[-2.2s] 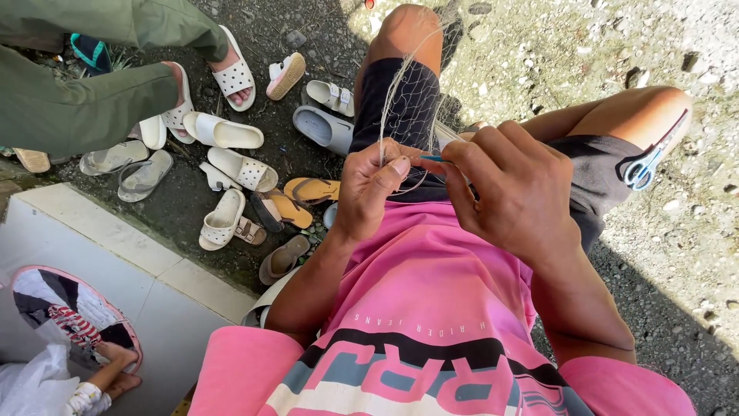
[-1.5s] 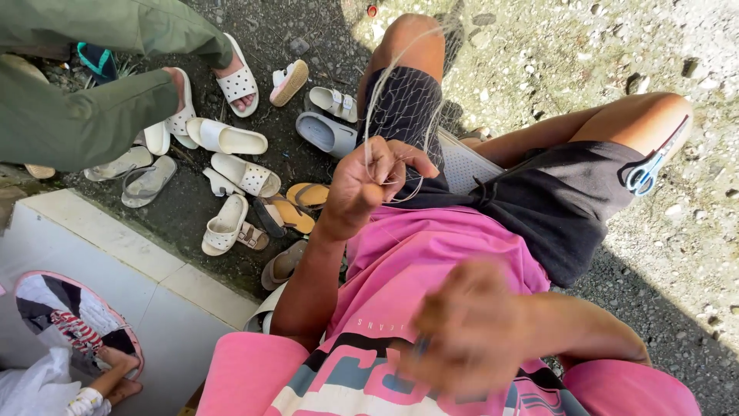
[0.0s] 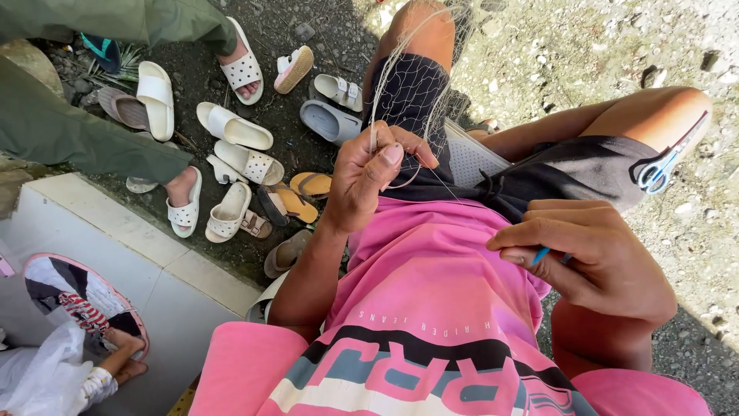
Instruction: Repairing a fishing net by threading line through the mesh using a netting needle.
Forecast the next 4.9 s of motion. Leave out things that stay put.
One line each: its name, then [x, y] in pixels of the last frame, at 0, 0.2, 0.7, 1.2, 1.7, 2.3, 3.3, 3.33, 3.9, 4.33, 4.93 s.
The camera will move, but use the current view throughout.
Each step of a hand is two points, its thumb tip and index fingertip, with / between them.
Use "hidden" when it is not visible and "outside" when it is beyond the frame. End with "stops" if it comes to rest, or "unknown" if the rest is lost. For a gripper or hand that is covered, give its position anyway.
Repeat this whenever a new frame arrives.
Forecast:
clear nylon fishing net: [413, 92] [415, 91] [427, 95] [424, 91] [429, 93] [415, 88] stops
blue netting needle: [543, 254] [557, 271] [518, 318] [441, 172] [419, 171] [543, 235] [482, 143] [473, 148] [437, 147] [444, 154] [454, 165]
left hand: [396, 150]/[389, 167] [396, 146]/[389, 164] [417, 186]/[393, 184] [406, 212]/[386, 188] [365, 161]/[403, 188] [401, 158]/[376, 173] [396, 150]/[386, 165] [395, 150]/[385, 165] [391, 154]/[386, 169] [384, 152]/[379, 166] [405, 177]/[380, 179]
right hand: [528, 252]/[493, 248] [523, 269]/[496, 260] [468, 336]/[437, 305] [436, 167]/[454, 177] [427, 175]/[421, 155] [523, 254]/[500, 236] [480, 115]/[451, 129] [471, 123]/[451, 133] [450, 142]/[443, 137] [357, 363]/[359, 364] [439, 161]/[445, 155]

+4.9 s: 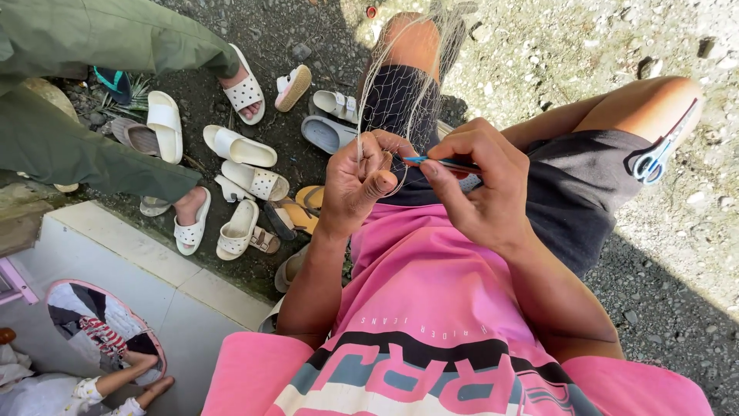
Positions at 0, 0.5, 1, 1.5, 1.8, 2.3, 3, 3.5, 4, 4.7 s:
clear nylon fishing net: [402, 95] [403, 94] [404, 95] [396, 97] [391, 100] [402, 101] [403, 95] [395, 94] [378, 92] [384, 103]
blue netting needle: [439, 163] [435, 162] [393, 320] [399, 261] [400, 264] [477, 270] [420, 158] [427, 210] [435, 265] [411, 159]
left hand: [394, 179]/[372, 183] [395, 183]/[373, 181] [399, 165]/[380, 177] [388, 169]/[366, 184] [386, 161]/[364, 182] [415, 182]/[373, 193] [392, 150]/[414, 174] [383, 142]/[365, 180] [384, 168]/[344, 182] [404, 204]/[360, 188]
right hand: [423, 160]/[429, 154] [425, 158]/[430, 156] [406, 277]/[396, 271] [391, 239]/[380, 225] [400, 244]/[388, 234] [447, 284]/[417, 248] [422, 158]/[436, 149] [422, 261]/[428, 228] [410, 290]/[386, 241] [414, 159]/[424, 161]

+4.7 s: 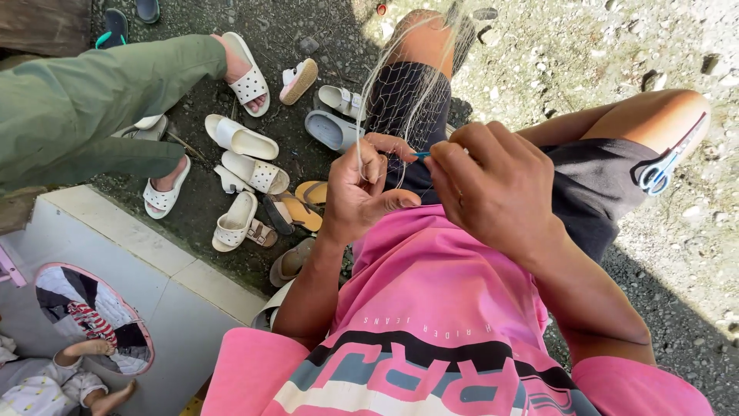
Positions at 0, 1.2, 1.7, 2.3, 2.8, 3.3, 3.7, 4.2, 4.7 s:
clear nylon fishing net: [402, 97] [406, 92] [402, 96] [407, 98] [414, 97] [416, 97] [425, 97] [427, 93] [418, 99]
blue netting needle: [427, 155] hidden [442, 209] [494, 200] [500, 225] [439, 175] [428, 175] [371, 339] [457, 216]
left hand: [417, 200]/[371, 183] [429, 202]/[379, 175] [433, 191]/[380, 177] [421, 175]/[383, 180] [423, 169]/[380, 183] [412, 185]/[386, 186] [380, 159]/[404, 185] [430, 193]/[403, 178] [434, 198]/[395, 173]
right hand: [430, 155]/[440, 158] [350, 326]/[328, 332] [449, 206]/[442, 189] [467, 207]/[454, 204] [454, 228]/[430, 217] [427, 180]/[435, 171] [424, 183]/[434, 173] [383, 342]/[356, 338] [466, 213]/[463, 201]

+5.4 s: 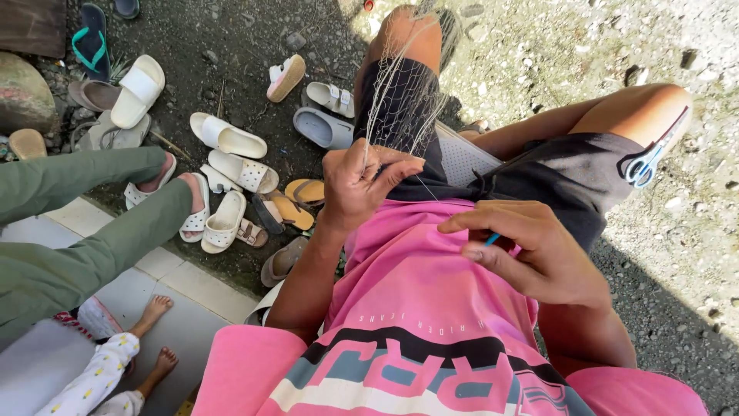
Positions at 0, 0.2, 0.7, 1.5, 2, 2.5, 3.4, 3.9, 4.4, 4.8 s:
clear nylon fishing net: [404, 95] [407, 96] [415, 90] [402, 96] [408, 99] [416, 96] [430, 104] [408, 101] [420, 102] [421, 103]
blue netting needle: [493, 239] [529, 247] [492, 211] [447, 173] [437, 184] [447, 165] [428, 205] [483, 200] [486, 194] [467, 165]
left hand: [414, 166]/[373, 150] [413, 162]/[368, 188] [424, 164]/[394, 171] [420, 210]/[384, 176] [392, 183]/[389, 174] [422, 204]/[390, 180] [406, 224]/[401, 191] [421, 189]/[387, 192] [408, 172]/[380, 198] [411, 163]/[382, 195]
right hand: [468, 248]/[446, 234] [478, 243]/[461, 241] [478, 223]/[471, 203] [439, 171]/[449, 166] [441, 177]/[447, 175] [455, 154]/[462, 167] [433, 216]/[424, 207] [453, 214]/[474, 182] [440, 189]/[436, 169] [425, 161]/[419, 162]

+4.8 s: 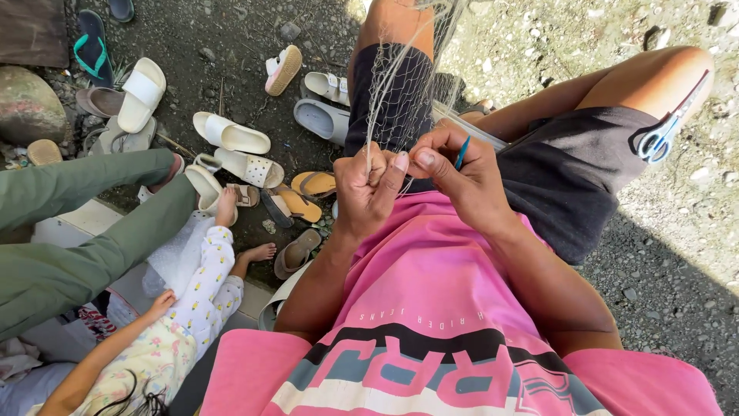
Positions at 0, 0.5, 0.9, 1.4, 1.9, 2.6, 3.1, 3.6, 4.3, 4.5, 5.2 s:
blue netting needle: [462, 154] [496, 155] [438, 288] [448, 188] [427, 173] [434, 200] [439, 224] [473, 208] [446, 175] [438, 165] [391, 189]
left hand: [401, 155]/[374, 189] [409, 157]/[383, 194] [424, 166]/[387, 190] [408, 187]/[371, 177] [381, 168]/[384, 176] [395, 188]/[381, 165] [422, 206]/[384, 183] [418, 177]/[380, 184] [416, 215]/[379, 181] [415, 216]/[373, 184] [381, 220]/[397, 182]
right hand: [417, 152]/[411, 153] [448, 154]/[452, 130] [408, 263]/[387, 242] [448, 196]/[420, 191] [420, 174]/[433, 167] [413, 261]/[392, 255] [449, 228]/[439, 211] [453, 214]/[460, 194] [442, 220]/[420, 205] [423, 170]/[431, 158] [403, 192]/[388, 176]

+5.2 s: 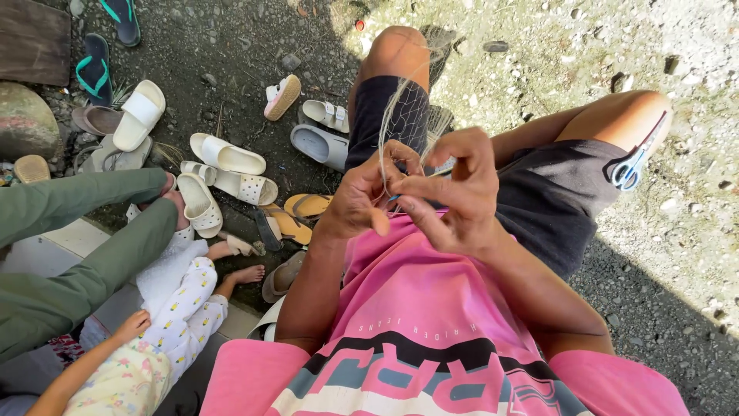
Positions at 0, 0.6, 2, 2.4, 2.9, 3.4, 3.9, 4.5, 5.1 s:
clear nylon fishing net: [409, 113] [396, 104] [406, 101] [431, 115] [411, 106] [372, 110] [373, 113] [377, 113] [382, 113]
blue netting needle: [397, 200] [414, 231] [470, 219] [409, 222] [371, 228] [328, 241] [340, 222] [340, 207] [344, 208]
blue-handled scissors: [637, 158] [637, 158] [637, 158] [637, 158] [653, 138] [546, 174] [419, 217] [401, 177] [407, 176]
left hand: [384, 231]/[397, 197] [401, 240]/[381, 194] [434, 170]/[390, 170] [441, 197]/[418, 171] [414, 179]/[395, 183] [371, 188]/[356, 191] [379, 187]/[357, 191] [380, 183]/[362, 192] [386, 182]/[367, 191]
right hand: [409, 202]/[395, 188] [426, 243]/[419, 250] [463, 213]/[442, 186] [414, 224]/[411, 212] [640, 114]/[688, 118] [567, 141]/[563, 152] [396, 204]/[395, 202] [398, 182]/[394, 169] [409, 177]/[402, 169]

